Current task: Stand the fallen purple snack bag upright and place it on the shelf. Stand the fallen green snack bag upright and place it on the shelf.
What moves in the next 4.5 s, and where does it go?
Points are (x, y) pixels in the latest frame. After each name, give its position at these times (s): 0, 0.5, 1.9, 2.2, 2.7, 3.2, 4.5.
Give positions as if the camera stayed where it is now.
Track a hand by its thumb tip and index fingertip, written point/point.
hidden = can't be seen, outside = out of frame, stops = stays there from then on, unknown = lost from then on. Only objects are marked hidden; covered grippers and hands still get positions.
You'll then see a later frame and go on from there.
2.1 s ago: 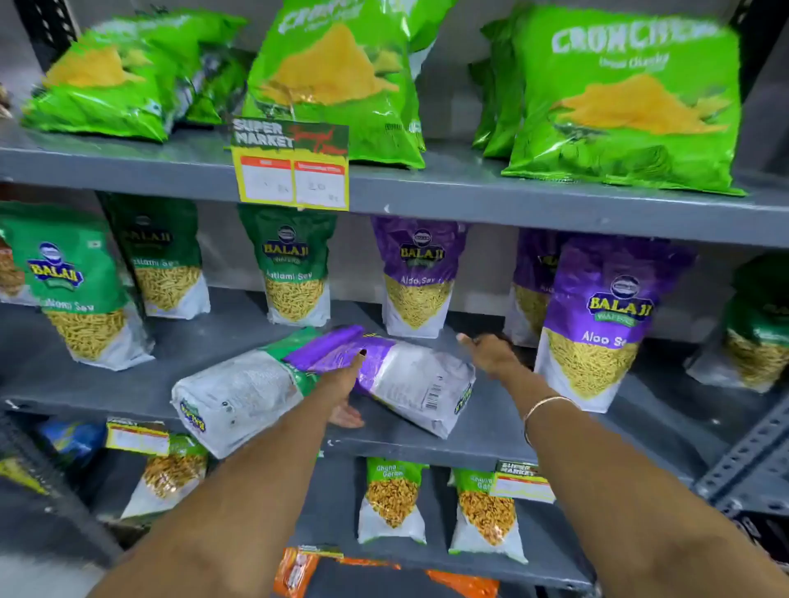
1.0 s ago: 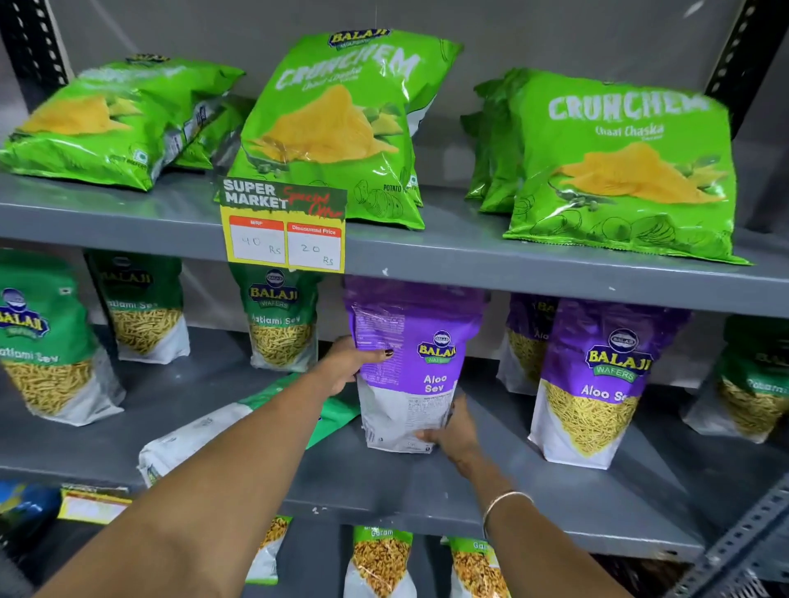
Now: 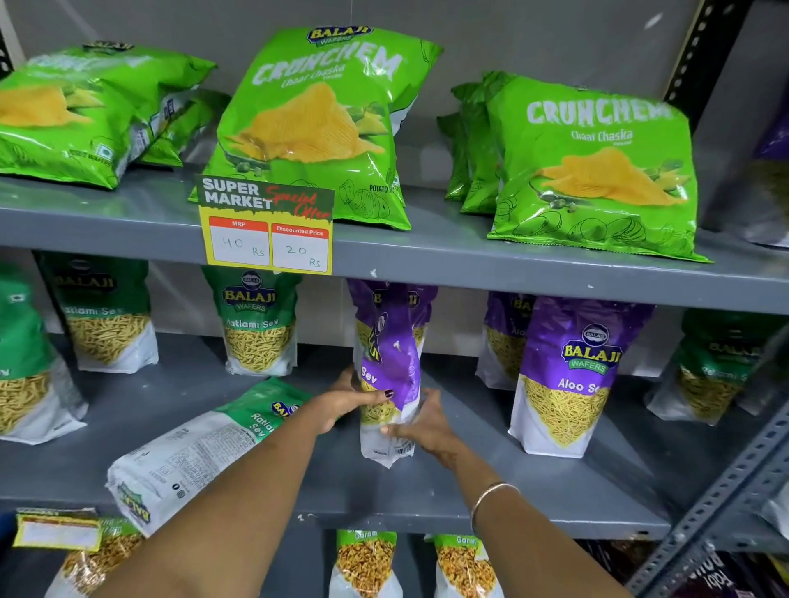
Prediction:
green Ratlami Sev snack bag: (203, 454) (203, 454) (188, 449) (193, 377) (203, 355) (193, 363) (218, 354)
left hand: (394, 402)/(370, 374) (374, 401)/(348, 376) (165, 456)/(155, 455) (166, 413)/(181, 386) (181, 408)/(181, 375) (159, 401)/(177, 400) (207, 398)/(192, 384)
right hand: (382, 432)/(409, 400) (412, 416)/(416, 385) (236, 423)/(230, 424) (219, 374)/(234, 365) (207, 366)/(257, 348) (230, 407)/(238, 394) (245, 395)/(262, 373)

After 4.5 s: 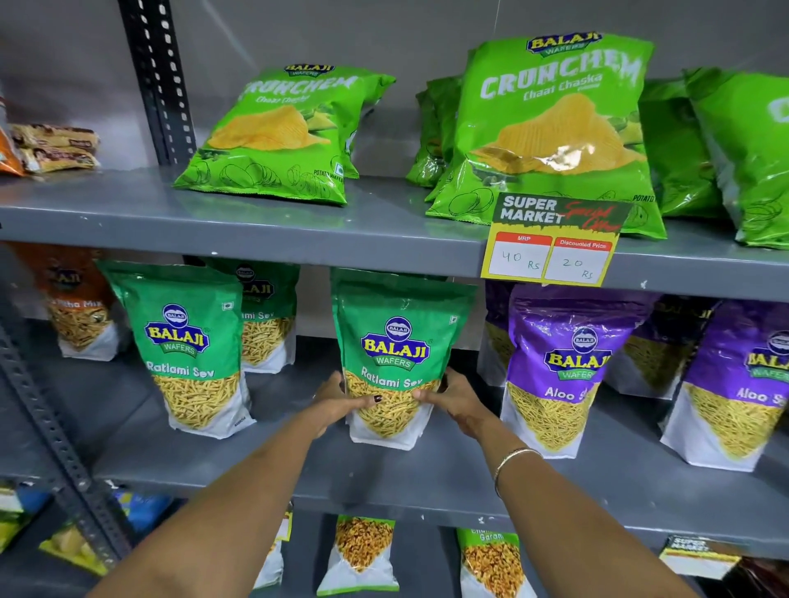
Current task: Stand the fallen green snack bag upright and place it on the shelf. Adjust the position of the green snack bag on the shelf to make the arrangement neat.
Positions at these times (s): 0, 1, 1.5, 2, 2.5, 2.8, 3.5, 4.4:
green Ratlami Sev snack bag: (396, 359) (378, 360) (378, 360) (378, 360) (378, 360) (378, 360) (396, 359) (392, 392)
green Ratlami Sev snack bag: (185, 348) (208, 348) (185, 381) (187, 382) (184, 383) (169, 385) stops
left hand: (375, 400)/(354, 386) (178, 411)/(175, 391) (151, 453)/(155, 428) (148, 451)/(154, 426) (136, 475)/(134, 472) (214, 490)/(212, 510) (375, 425)/(360, 402) (369, 470)/(351, 430)
right hand: (412, 398)/(417, 377) (188, 409)/(216, 387) (165, 445)/(212, 414) (171, 444)/(216, 414) (191, 440)/(253, 419) (320, 445)/(338, 456) (399, 427)/(409, 390) (393, 468)/(415, 426)

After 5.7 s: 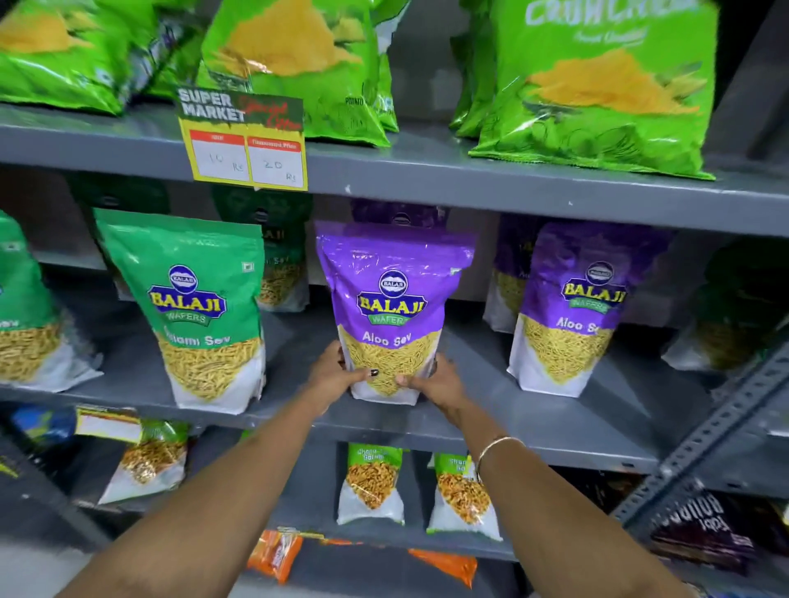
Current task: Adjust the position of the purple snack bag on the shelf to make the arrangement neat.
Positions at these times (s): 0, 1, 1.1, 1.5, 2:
purple Aloo Sev snack bag: (392, 314) (384, 332) stops
purple Aloo Sev snack bag: (579, 308) (579, 308) (579, 308) (570, 309) (586, 331)
left hand: (369, 377)/(356, 352) (382, 424)/(356, 434) (431, 426)/(411, 436) (551, 365)/(506, 336) (557, 397)/(533, 375)
right hand: (387, 380)/(411, 367) (458, 389)/(491, 374) (510, 386)/(540, 376) (579, 370)/(590, 355) (589, 404)/(601, 378)

